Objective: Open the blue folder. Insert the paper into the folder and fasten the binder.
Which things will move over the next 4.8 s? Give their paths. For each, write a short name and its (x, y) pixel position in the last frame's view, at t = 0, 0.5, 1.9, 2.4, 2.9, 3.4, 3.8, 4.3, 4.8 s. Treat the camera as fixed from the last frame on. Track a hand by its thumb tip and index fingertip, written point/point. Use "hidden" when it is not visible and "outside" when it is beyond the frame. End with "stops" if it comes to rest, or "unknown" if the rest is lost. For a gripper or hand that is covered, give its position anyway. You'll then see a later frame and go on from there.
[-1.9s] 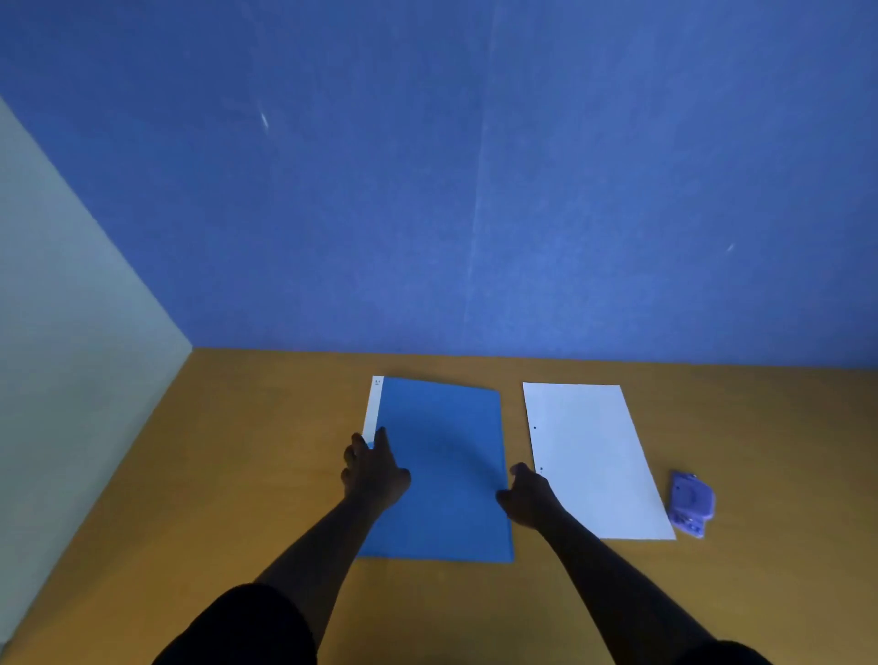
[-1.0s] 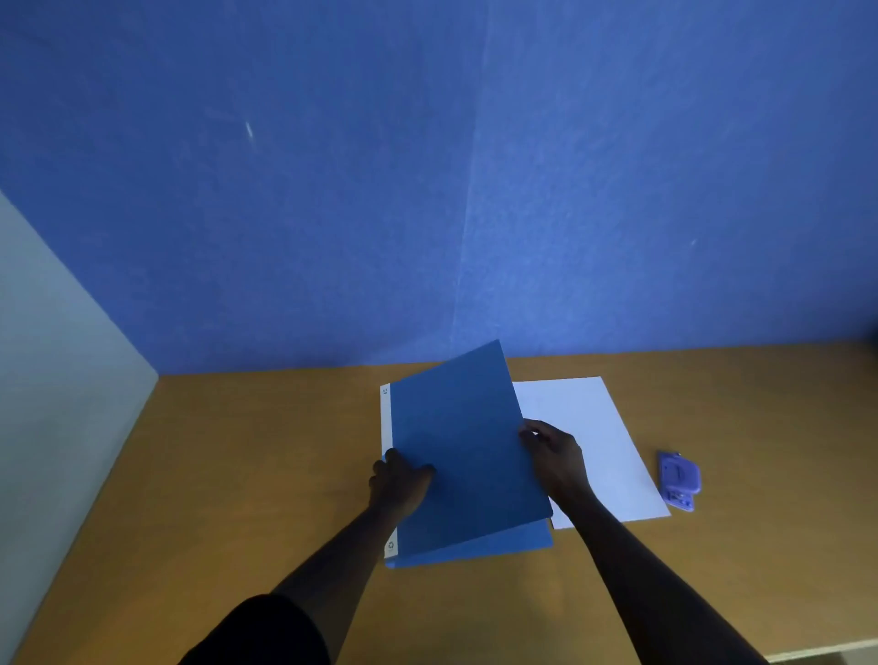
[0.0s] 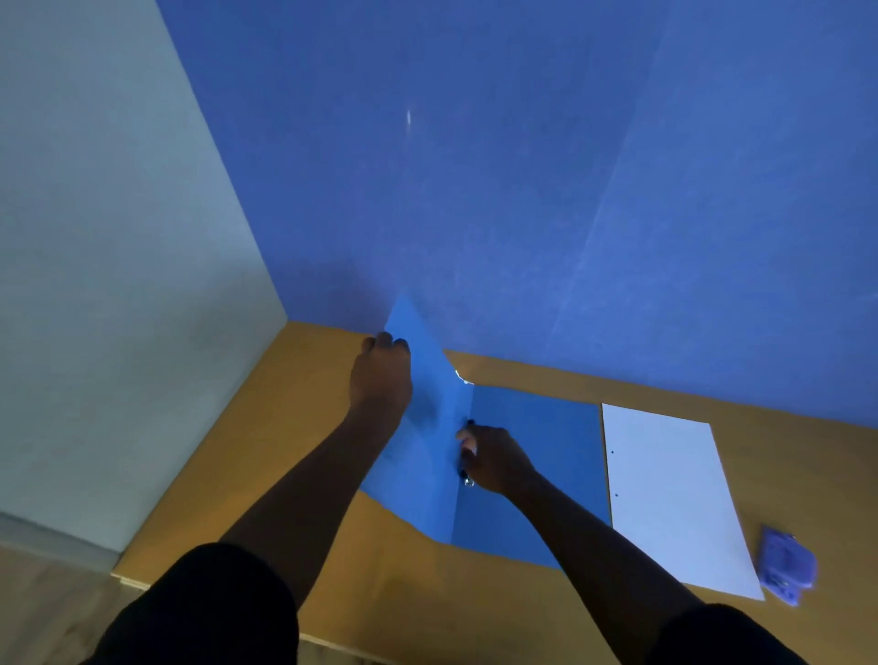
blue ring binder folder: (473, 459) (456, 457) (454, 460) (452, 455) stops
white punched paper sheets: (672, 496) (672, 496) (672, 496) (672, 496) (672, 496) (675, 494) (674, 492) (706, 479) (602, 459)
left hand: (393, 374)/(396, 354) (342, 410)/(340, 391) (453, 471)/(460, 474) (475, 462)/(465, 436) (613, 514)/(623, 506) (615, 528)/(623, 499) (617, 527)/(623, 501) (618, 492)/(613, 477) (528, 490)/(528, 496)
right hand: (464, 450)/(457, 439) (472, 469)/(468, 478) (494, 479)/(479, 480) (544, 469)/(537, 461) (727, 518)/(734, 502) (740, 511)/(748, 513) (736, 501)/(722, 492) (772, 499)/(761, 482) (655, 477)/(651, 462)

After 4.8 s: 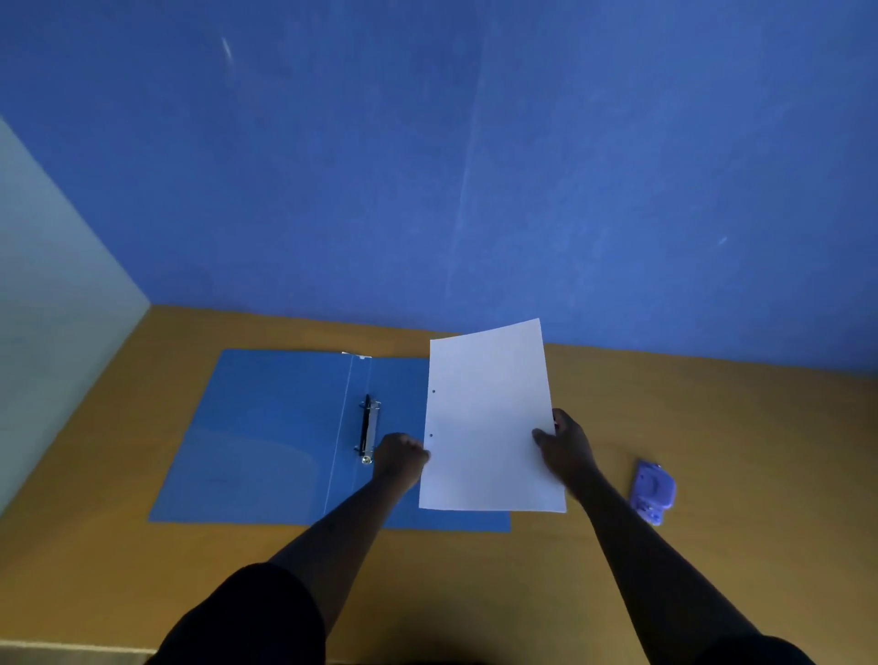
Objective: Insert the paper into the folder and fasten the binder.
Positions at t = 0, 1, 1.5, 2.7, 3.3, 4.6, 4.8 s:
white punched paper sheets: (491, 421) (427, 431) (427, 429) (432, 429) stops
left hand: (420, 461)/(419, 468) (360, 461)/(370, 431) (357, 459)/(370, 432) (366, 433)/(378, 401) (367, 407)/(376, 382) (377, 391)/(381, 391) (375, 393)/(377, 389)
right hand: (537, 433)/(536, 417) (469, 436)/(472, 423) (464, 431)/(467, 419) (472, 431)/(476, 422) (474, 433)/(478, 424) (473, 427)/(473, 419) (471, 427)/(470, 420)

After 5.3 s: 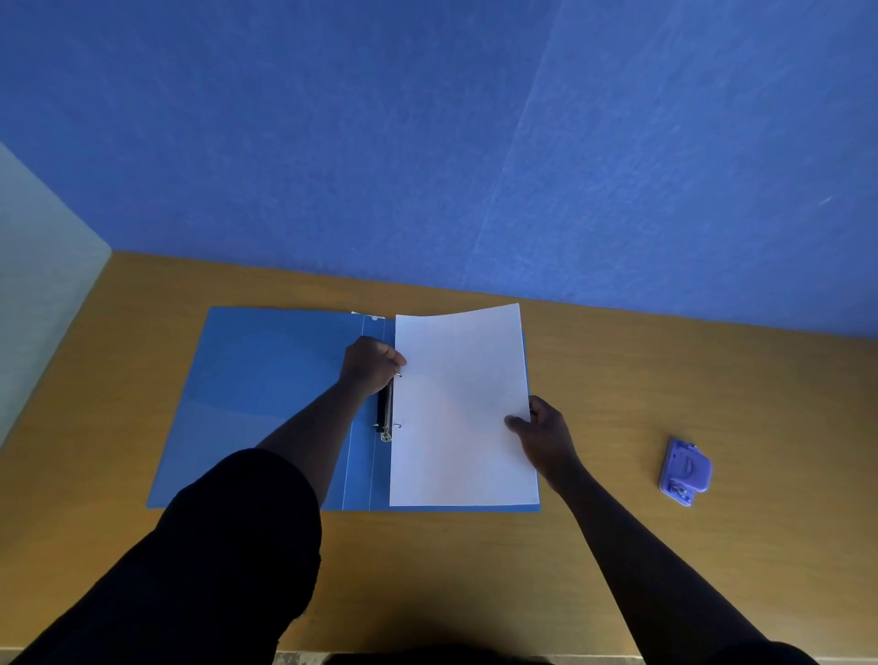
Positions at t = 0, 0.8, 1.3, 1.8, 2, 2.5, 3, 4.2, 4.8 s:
blue ring binder folder: (358, 410) (358, 410) (358, 410) (363, 409) (365, 409) (364, 408) (365, 408) (365, 406) (376, 411)
left hand: (388, 367)/(400, 368) (352, 412)/(367, 420) (368, 426)/(373, 439) (367, 420)/(372, 431) (368, 424)/(373, 424) (377, 422)/(372, 436) (383, 425)/(372, 437) (378, 428)/(389, 430) (383, 433)/(400, 437)
right hand: (510, 418)/(507, 411) (523, 438)/(524, 417) (409, 426)/(401, 429) (404, 427)/(396, 429) (407, 427)/(396, 429) (398, 422)/(399, 429) (393, 415)/(401, 429) (410, 431)/(399, 407) (499, 442)/(514, 427)

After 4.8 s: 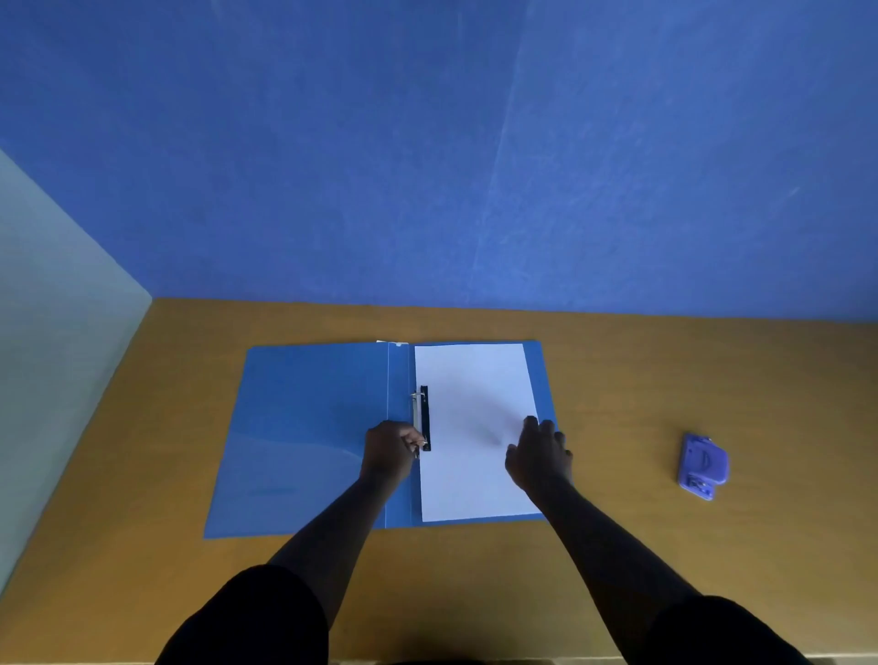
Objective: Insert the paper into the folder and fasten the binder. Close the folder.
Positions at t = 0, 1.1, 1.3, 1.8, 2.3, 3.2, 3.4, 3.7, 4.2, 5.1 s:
white punched paper sheets: (476, 431) (499, 436) (503, 435) (491, 436) (489, 435) (486, 438) (484, 437) (486, 436) (496, 438) (501, 444)
left hand: (402, 443)/(418, 446) (520, 412)/(510, 424) (503, 427)/(502, 433) (433, 439)/(437, 446) (432, 436)/(424, 404) (427, 434)/(423, 445) (424, 435)/(421, 448) (425, 435)/(419, 446) (448, 440)/(451, 404) (518, 438)/(514, 402)
right hand: (513, 446)/(527, 431) (527, 433)/(532, 430) (503, 449)/(506, 435) (560, 465)/(568, 454) (572, 458)/(563, 458) (553, 469)/(568, 455) (556, 482)/(575, 469) (558, 476)/(560, 471) (524, 460)/(525, 461) (567, 434)/(552, 451)

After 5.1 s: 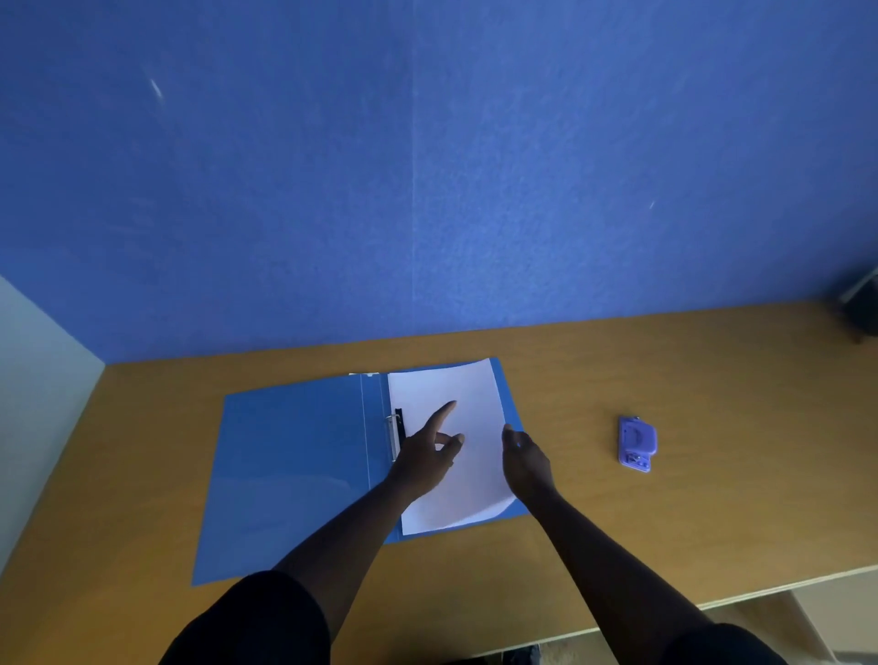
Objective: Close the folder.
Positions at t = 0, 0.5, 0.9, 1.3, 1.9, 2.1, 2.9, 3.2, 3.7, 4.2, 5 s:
blue ring binder folder: (375, 457) (375, 457) (375, 457) (375, 457) (377, 455) (375, 455) (425, 436) (458, 433) (463, 439) (463, 440) (518, 431)
left hand: (462, 434)/(456, 404) (405, 490)/(396, 470) (407, 498)/(401, 485) (386, 495)/(369, 479) (307, 535)/(298, 558) (305, 543)/(289, 560) (409, 509)/(396, 499) (455, 523)/(443, 504) (435, 480)/(422, 456) (427, 477)/(395, 469) (484, 469)/(456, 456)
right hand: (506, 425)/(498, 445) (516, 471)/(518, 457) (517, 468)/(514, 463) (489, 459)/(480, 435) (421, 500)/(423, 478) (425, 500)/(424, 479) (437, 463)/(434, 456) (531, 405)/(499, 425) (523, 461)/(531, 451) (528, 461)/(537, 460) (588, 447)/(591, 448)

